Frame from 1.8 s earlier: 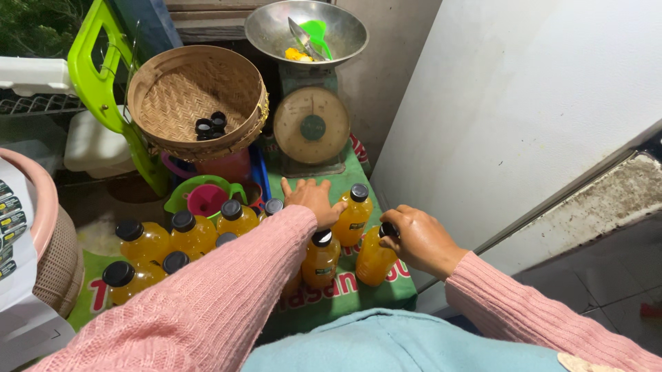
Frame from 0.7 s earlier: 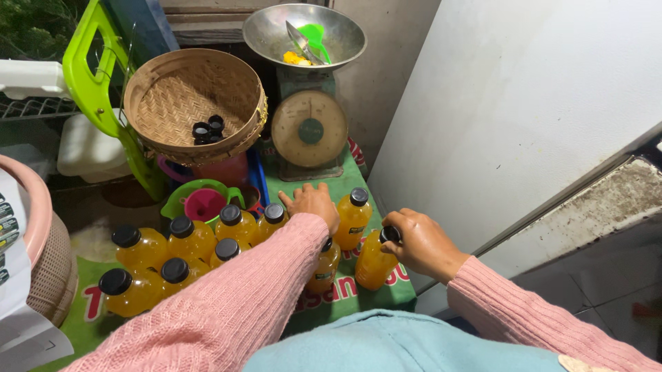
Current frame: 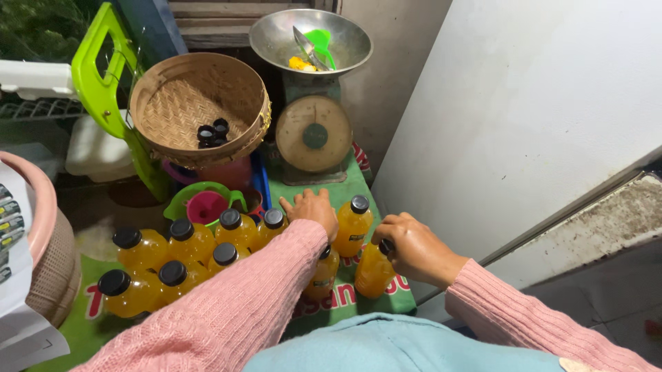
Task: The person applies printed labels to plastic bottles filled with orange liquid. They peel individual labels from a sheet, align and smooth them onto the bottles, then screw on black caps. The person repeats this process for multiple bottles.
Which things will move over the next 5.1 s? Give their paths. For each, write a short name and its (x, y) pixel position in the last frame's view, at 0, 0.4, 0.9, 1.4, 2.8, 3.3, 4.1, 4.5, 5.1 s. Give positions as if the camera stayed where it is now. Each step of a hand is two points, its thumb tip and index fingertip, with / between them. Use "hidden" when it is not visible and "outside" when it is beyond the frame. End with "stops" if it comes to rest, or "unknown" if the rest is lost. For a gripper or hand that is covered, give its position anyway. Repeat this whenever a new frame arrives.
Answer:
plastic bottle of orange liquid: (374, 272) (379, 271) (378, 268) (376, 268) (374, 266) (374, 264) (377, 249) (372, 244) (373, 243)
black bottle cap: (387, 247) (390, 242) (390, 242) (388, 244) (384, 243) (384, 243) (390, 217) (385, 212) (383, 212)
capped labeled bottle of orange liquid: (353, 227) (353, 227) (353, 227) (353, 227) (347, 221) (343, 204) (343, 192) stops
left hand: (329, 213)/(321, 196) (331, 214)/(317, 200) (330, 214)/(318, 201) (332, 217)/(322, 202) (344, 203)/(351, 189) (339, 196)/(345, 176) (392, 249)/(386, 215) (380, 237)/(376, 208) (385, 246)/(380, 212)
right hand: (393, 256)/(378, 244) (380, 257)/(396, 241) (382, 256)/(393, 232) (383, 262)/(381, 229) (381, 255)/(377, 234) (379, 260)/(378, 236) (382, 230)/(385, 210) (376, 226)/(383, 201) (378, 222)/(390, 208)

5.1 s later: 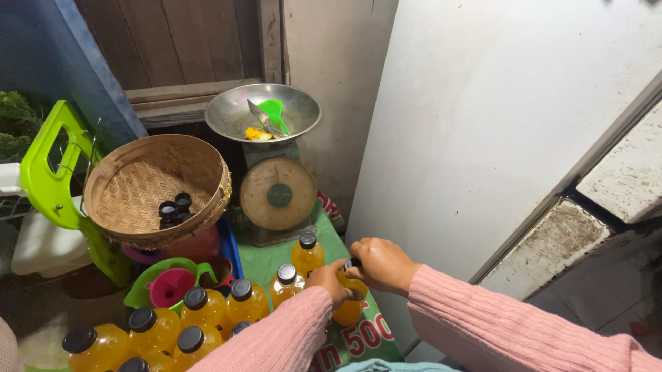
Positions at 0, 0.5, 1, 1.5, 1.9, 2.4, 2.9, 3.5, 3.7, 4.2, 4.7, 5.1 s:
left hand: (360, 300)/(352, 263) (360, 299)/(351, 261) (359, 297)/(348, 261) (359, 298)/(346, 262) (358, 298)/(342, 260) (359, 300)/(348, 262) (361, 297)/(346, 265) (360, 295)/(344, 269) (360, 295)/(346, 263) (358, 296)/(341, 272) (359, 297)/(344, 267) (359, 298)/(348, 264)
right hand: (349, 276)/(359, 260) (355, 279)/(354, 261) (356, 277)/(351, 258) (349, 273)/(349, 258) (349, 275)/(350, 260) (343, 272)/(351, 260) (347, 271)/(344, 250) (358, 280)/(336, 269) (343, 271)/(344, 258) (360, 281)/(339, 270) (359, 284)/(342, 266) (338, 275)/(353, 258)

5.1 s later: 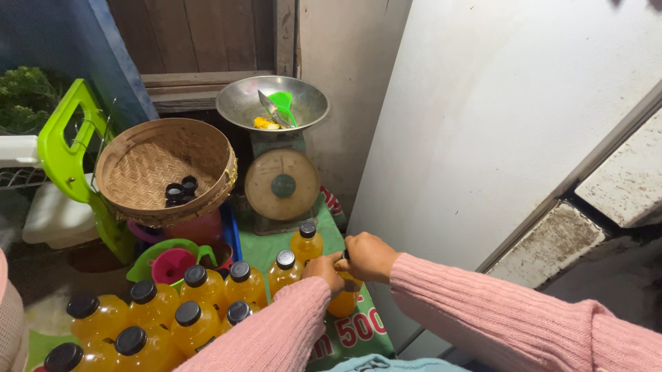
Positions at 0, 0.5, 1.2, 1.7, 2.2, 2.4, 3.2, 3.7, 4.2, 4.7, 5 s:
plastic bottle of orange liquid: (344, 291) (344, 289) (345, 287) (345, 282) stops
black bottle cap: (348, 255) (347, 257) (355, 239) (388, 238) (393, 245) (385, 253) (358, 252) stops
left hand: (357, 291)/(348, 257) (354, 291)/(347, 265) (355, 292)/(342, 258) (292, 260)/(297, 255) (289, 261)/(292, 251) (296, 247)/(297, 240) (346, 281)/(344, 257) (347, 280)/(342, 259) (345, 279)/(344, 255) (343, 279)/(342, 258) (342, 280)/(343, 260)
right hand: (337, 267)/(353, 252) (353, 275)/(347, 271) (360, 247)/(342, 235) (400, 226)/(381, 227) (400, 233)/(392, 239) (385, 251)/(380, 242) (354, 259)/(350, 243) (364, 260)/(351, 244) (370, 266)/(350, 249) (358, 266)/(348, 247) (343, 265)/(357, 250)

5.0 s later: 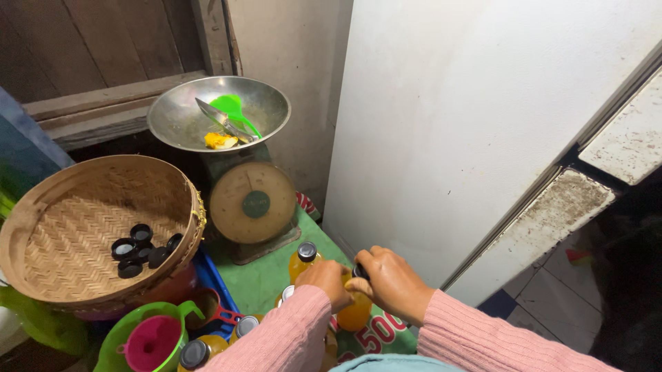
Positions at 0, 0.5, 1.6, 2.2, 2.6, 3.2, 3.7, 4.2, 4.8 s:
plastic bottle of orange liquid: (354, 304) (352, 303) (353, 303) (350, 304) (352, 303) (352, 304) (368, 282) (364, 238) (364, 248)
black bottle cap: (361, 272) (358, 273) (359, 274) (358, 270) (359, 271) (359, 270) (382, 242) (383, 182) (384, 197)
left hand: (353, 301)/(346, 277) (358, 300)/(343, 280) (360, 304)/(341, 280) (359, 302)/(339, 285) (359, 299)/(338, 282) (355, 294)/(341, 280) (377, 305)/(352, 244) (388, 265)/(359, 232) (381, 277)/(362, 245)
right hand: (352, 287)/(361, 265) (369, 282)/(346, 272) (368, 279)/(348, 270) (352, 283)/(362, 269) (361, 295)/(344, 260) (352, 284)/(355, 264) (370, 253)/(373, 241) (369, 197)/(379, 180) (384, 208)/(380, 189)

